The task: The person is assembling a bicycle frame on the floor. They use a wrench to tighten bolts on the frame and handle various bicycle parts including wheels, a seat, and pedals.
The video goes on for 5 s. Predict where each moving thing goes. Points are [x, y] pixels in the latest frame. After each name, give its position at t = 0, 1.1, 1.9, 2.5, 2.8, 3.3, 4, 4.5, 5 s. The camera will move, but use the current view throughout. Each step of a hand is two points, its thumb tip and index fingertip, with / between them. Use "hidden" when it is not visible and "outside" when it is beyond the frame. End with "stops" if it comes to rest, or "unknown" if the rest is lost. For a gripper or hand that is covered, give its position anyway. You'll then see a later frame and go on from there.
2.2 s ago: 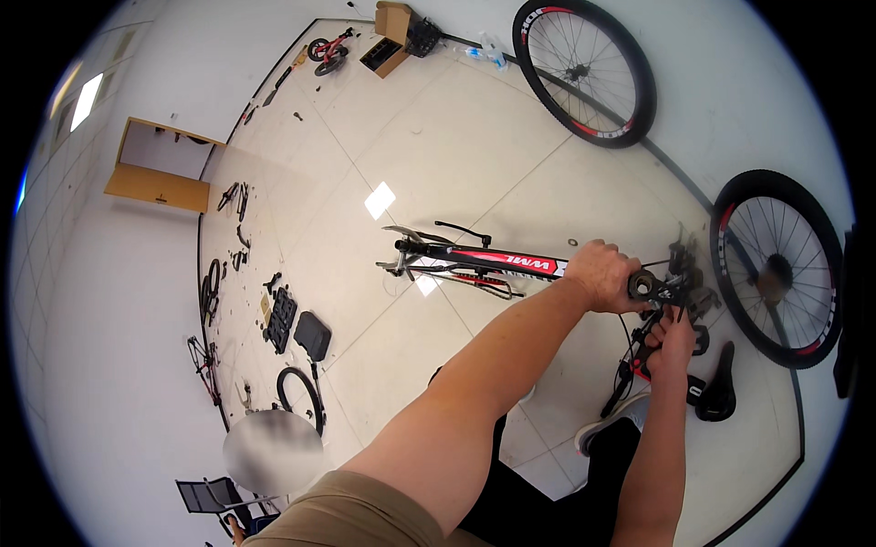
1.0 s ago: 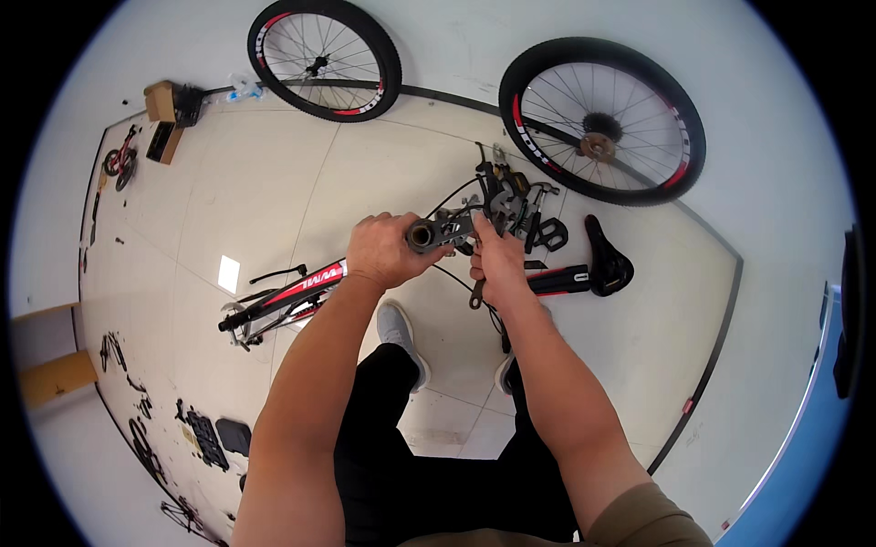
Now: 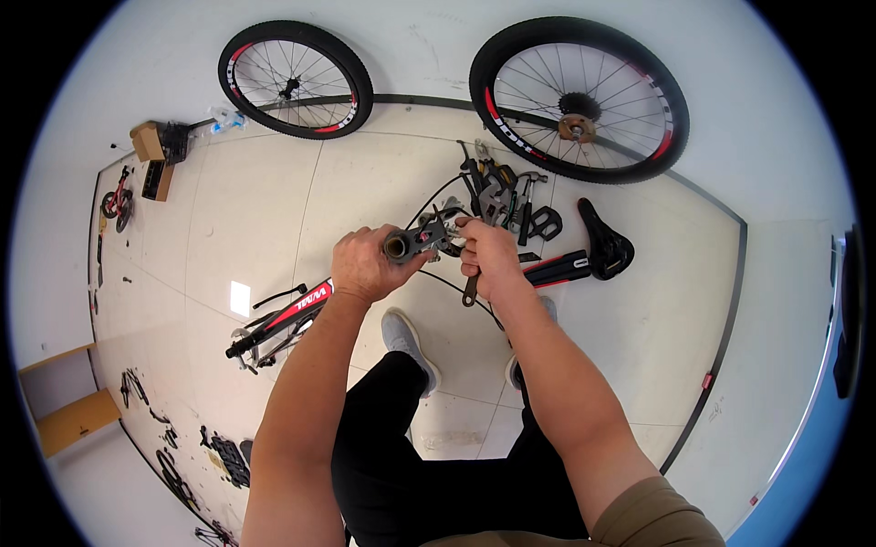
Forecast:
adjustable wrench: [480, 252] [475, 246] [474, 245] [479, 247] [484, 249] [481, 253] [488, 247] [498, 240] [494, 231]
right hand: [462, 223]/[462, 226] [449, 229]/[458, 239] [446, 228]/[455, 228] [454, 234]/[463, 228] [469, 234]/[471, 221] [465, 223]/[466, 229] [475, 223]/[474, 220] [485, 220]/[485, 214] [487, 219]/[485, 212]

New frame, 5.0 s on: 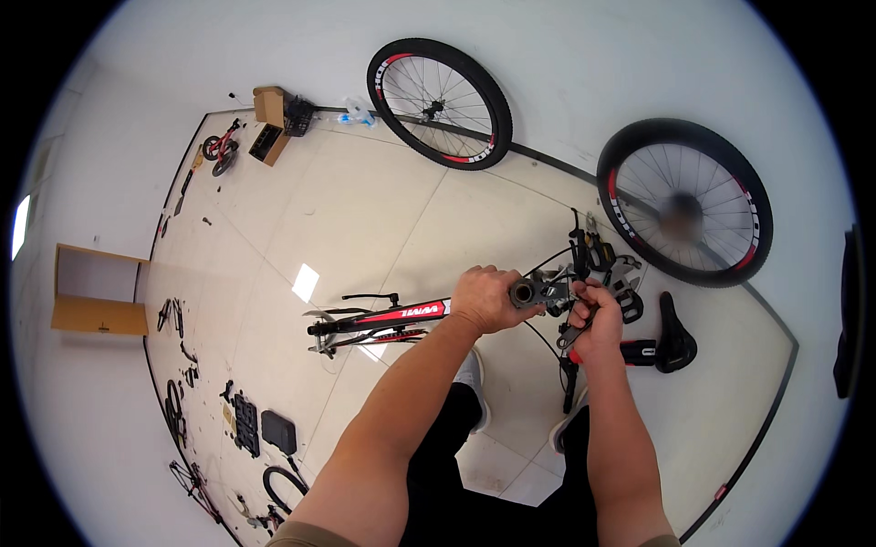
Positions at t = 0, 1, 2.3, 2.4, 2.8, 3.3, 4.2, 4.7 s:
adjustable wrench: [591, 302] [594, 309] [586, 318] [586, 318] [590, 318] [563, 302] [557, 305] [573, 315]
left hand: [537, 308]/[513, 291] [534, 308]/[507, 290] [528, 307]/[509, 287] [530, 307]/[509, 289] [530, 308]/[510, 289] [516, 300]/[505, 280] [515, 299]/[502, 280] [526, 306]/[508, 286]
right hand: [589, 290]/[589, 283] [585, 289]/[585, 284] [582, 294]/[581, 292] [580, 296]/[579, 293] [582, 297]/[581, 299] [549, 286]/[548, 287] [549, 283]/[541, 293] [564, 288]/[563, 299]

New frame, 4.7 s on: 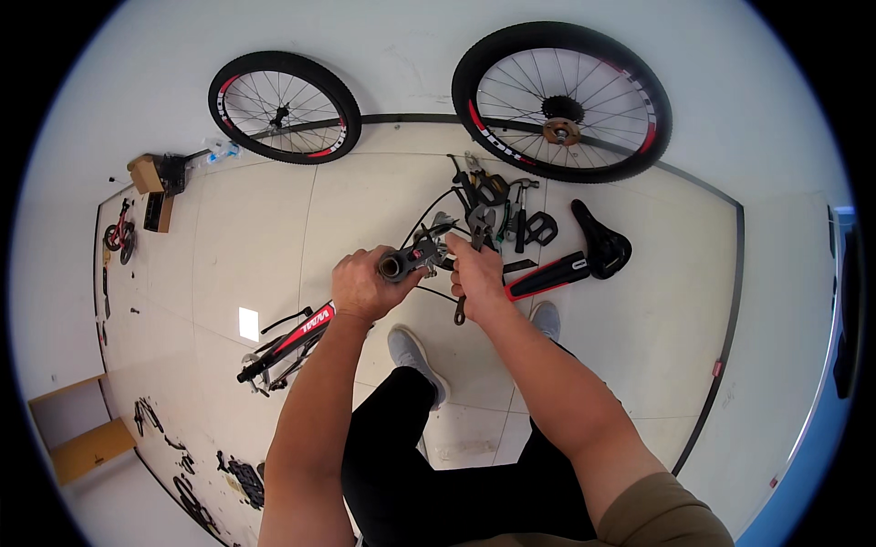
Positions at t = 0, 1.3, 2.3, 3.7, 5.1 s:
adjustable wrench: [472, 263] [480, 267] [423, 357] [416, 355] [415, 354]
black and red bicycle frame: [312, 324] [306, 323] [327, 334] stops
left hand: [420, 272]/[394, 260] [416, 278]/[400, 250] [394, 269]/[376, 262] [398, 267]/[379, 257] [398, 268]/[382, 256]
right hand: [452, 239]/[457, 250] [470, 237]/[466, 251] [404, 350]/[409, 354] [393, 349]/[404, 355] [396, 356]/[399, 356]

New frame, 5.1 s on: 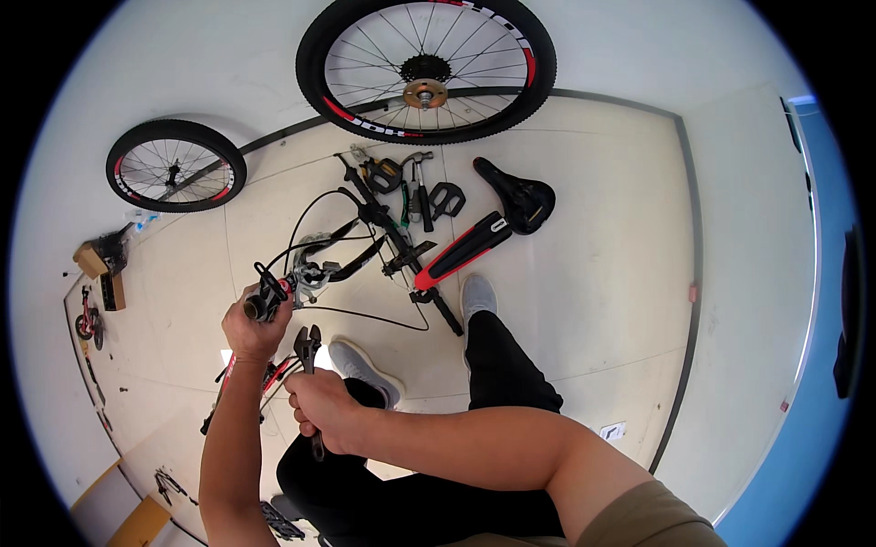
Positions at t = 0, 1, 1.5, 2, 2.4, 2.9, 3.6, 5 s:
adjustable wrench: [311, 383] [314, 381] [316, 381] [318, 378] [330, 359] [418, 312] [480, 362] [552, 324]
black and red bicycle frame: [267, 372] [232, 369] [232, 371] [234, 365] [236, 370] [256, 345] stops
left hand: [286, 299]/[268, 292] [290, 300]/[268, 291] [289, 299]/[269, 291] [299, 303]/[273, 288] [306, 303]/[277, 283] [376, 369]/[333, 343] [422, 411]/[415, 385] [250, 412]/[252, 402]
right hand: [293, 390]/[295, 389] [292, 380]/[299, 385] [294, 380]/[303, 384] [297, 379]/[306, 383] [309, 357]/[320, 360] [399, 311]/[393, 301] [470, 363]/[469, 360] [547, 330]/[537, 309]

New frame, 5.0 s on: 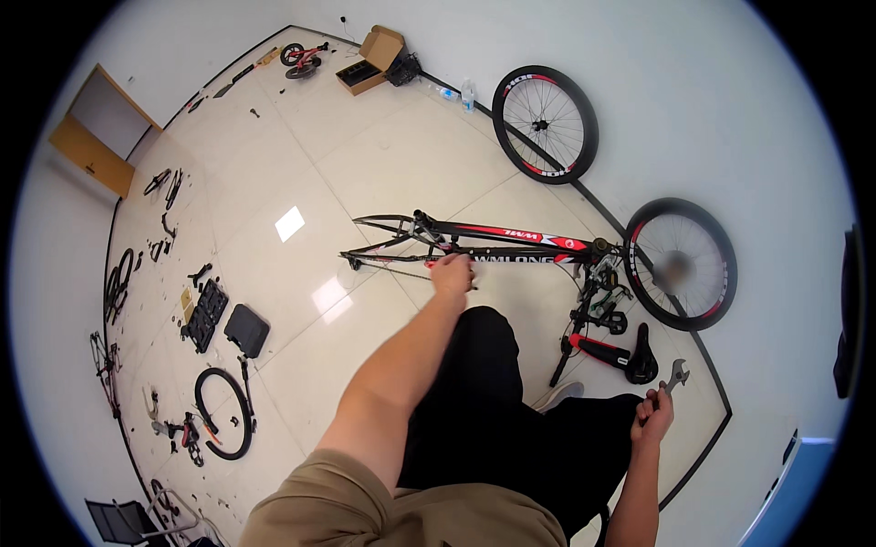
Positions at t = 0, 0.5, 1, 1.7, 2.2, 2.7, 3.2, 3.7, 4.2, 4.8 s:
adjustable wrench: [665, 391] [672, 399] [670, 397] [670, 391] [671, 392] [644, 321] [559, 217] [552, 224] stops
left hand: [468, 256]/[465, 256] [428, 238]/[429, 240] [431, 238]/[429, 237] [434, 243]/[426, 238] [420, 232]/[425, 237] [417, 232]/[428, 238] [418, 242]/[418, 243] [417, 241]/[426, 247] [426, 249]/[407, 238] [427, 236]/[415, 239]
right hand: [665, 389]/[663, 381] [671, 395]/[668, 388] [669, 392]/[667, 386] [667, 388]/[667, 382] [668, 389]/[667, 383] [636, 332]/[635, 323] [554, 226]/[561, 224] [550, 234]/[558, 231] stops

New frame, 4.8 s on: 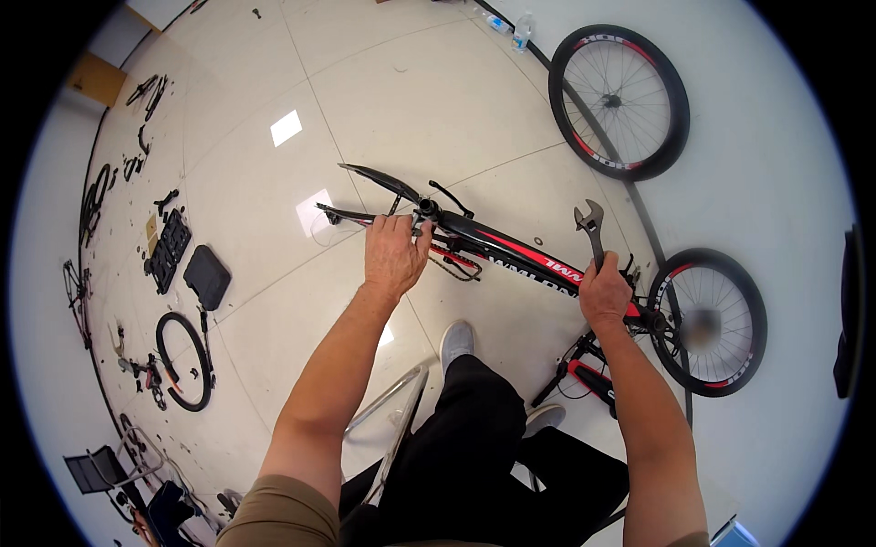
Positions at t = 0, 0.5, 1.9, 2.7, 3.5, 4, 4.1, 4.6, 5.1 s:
left hand: [430, 226]/[412, 224] [394, 207]/[409, 223] [380, 226]/[413, 232] [429, 234]/[420, 231] [434, 243]/[433, 239] [437, 227]/[435, 227] [435, 228]/[434, 227] [433, 233]/[432, 232] [426, 235]/[418, 231]

